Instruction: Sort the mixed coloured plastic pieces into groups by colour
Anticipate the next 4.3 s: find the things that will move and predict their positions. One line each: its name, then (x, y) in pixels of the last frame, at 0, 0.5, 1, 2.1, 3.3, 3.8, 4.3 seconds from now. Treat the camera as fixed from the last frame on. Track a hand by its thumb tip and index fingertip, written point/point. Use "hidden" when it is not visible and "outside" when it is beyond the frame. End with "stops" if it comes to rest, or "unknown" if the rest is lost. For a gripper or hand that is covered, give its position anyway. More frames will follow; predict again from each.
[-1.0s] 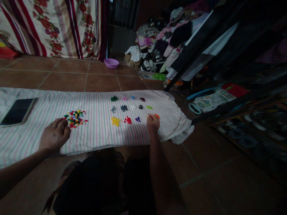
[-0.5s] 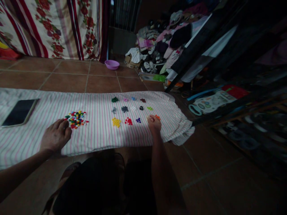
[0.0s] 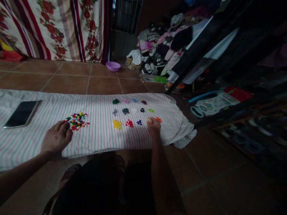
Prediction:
right hand: (149, 122)/(148, 119) (147, 116)/(147, 113) (98, 115)/(94, 111) (81, 114)/(77, 114) (79, 129)/(74, 118) (83, 128)/(77, 120) (82, 123)/(82, 116)

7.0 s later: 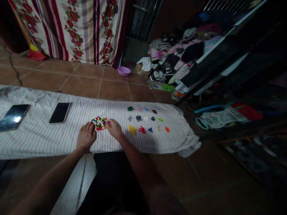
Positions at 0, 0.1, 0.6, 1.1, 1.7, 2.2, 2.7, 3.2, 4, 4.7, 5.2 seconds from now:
small pink plastic piece: (106, 121) (109, 121) (134, 111) (142, 108) (140, 108) (141, 109) hidden hidden hidden hidden hidden
right hand: (107, 125)/(105, 123) (111, 124)/(109, 122) (135, 113)/(133, 111) (142, 109)/(141, 108) (142, 109)/(139, 108) (142, 110)/(139, 108) (127, 109)/(123, 107) (109, 120)/(106, 119) (110, 123)/(107, 123) (109, 124)/(107, 123) (110, 122)/(109, 124)

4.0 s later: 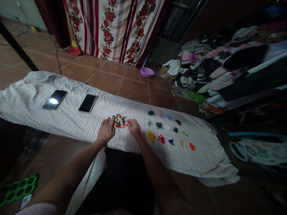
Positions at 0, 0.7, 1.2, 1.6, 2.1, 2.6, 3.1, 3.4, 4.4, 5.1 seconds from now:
small white plastic piece: (126, 122) (126, 122) (129, 121) (138, 123) (167, 125) (169, 126) (169, 127) (168, 127) hidden hidden
right hand: (128, 124)/(125, 122) (127, 124)/(126, 122) (129, 122)/(127, 124) (140, 122)/(137, 122) (168, 126)/(166, 123) (170, 127)/(168, 125) (170, 128)/(168, 126) (171, 128)/(167, 126) (179, 126)/(175, 123) (124, 120)/(121, 119)

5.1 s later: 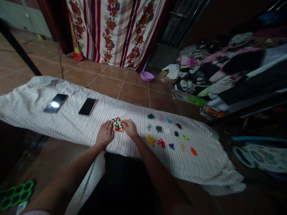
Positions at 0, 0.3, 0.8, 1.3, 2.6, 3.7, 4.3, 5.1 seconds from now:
small white plastic piece: hidden hidden (118, 121) (122, 122) (168, 133) (170, 133) hidden hidden
right hand: (123, 124)/(121, 123) (120, 123)/(118, 121) (120, 123)/(118, 122) (123, 124)/(122, 124) (171, 136)/(168, 133) (172, 136)/(171, 134) (145, 124)/(142, 122) (127, 124)/(125, 122)

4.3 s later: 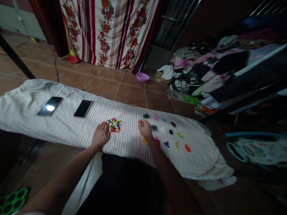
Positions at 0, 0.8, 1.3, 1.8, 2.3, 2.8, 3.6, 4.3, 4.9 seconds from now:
small white plastic piece: hidden hidden hidden hidden (123, 124) (129, 126) (166, 130) (164, 130) hidden
right hand: (140, 124)/(137, 122) (122, 125)/(121, 123) (123, 124)/(122, 122) (123, 124)/(123, 124) (125, 127)/(122, 124) (131, 129)/(129, 126) (167, 132)/(166, 129) (165, 132)/(163, 129) (160, 126)/(157, 124)

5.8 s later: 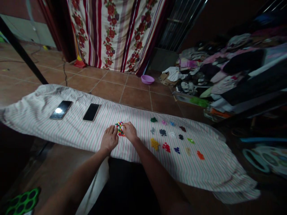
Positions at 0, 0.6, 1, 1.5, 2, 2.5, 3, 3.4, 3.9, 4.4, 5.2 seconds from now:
small white plastic piece: hidden hidden hidden hidden (123, 124) (125, 126) (141, 125) (163, 128) (174, 133) (173, 134) (176, 135)
right hand: (124, 126)/(122, 126) (123, 125)/(122, 126) (123, 126)/(122, 126) (122, 125)/(121, 126) (125, 125)/(122, 125) (126, 128)/(124, 126) (143, 127)/(140, 125) (165, 131)/(161, 128) (177, 136)/(173, 133) (176, 138)/(173, 134) (178, 139)/(175, 133)

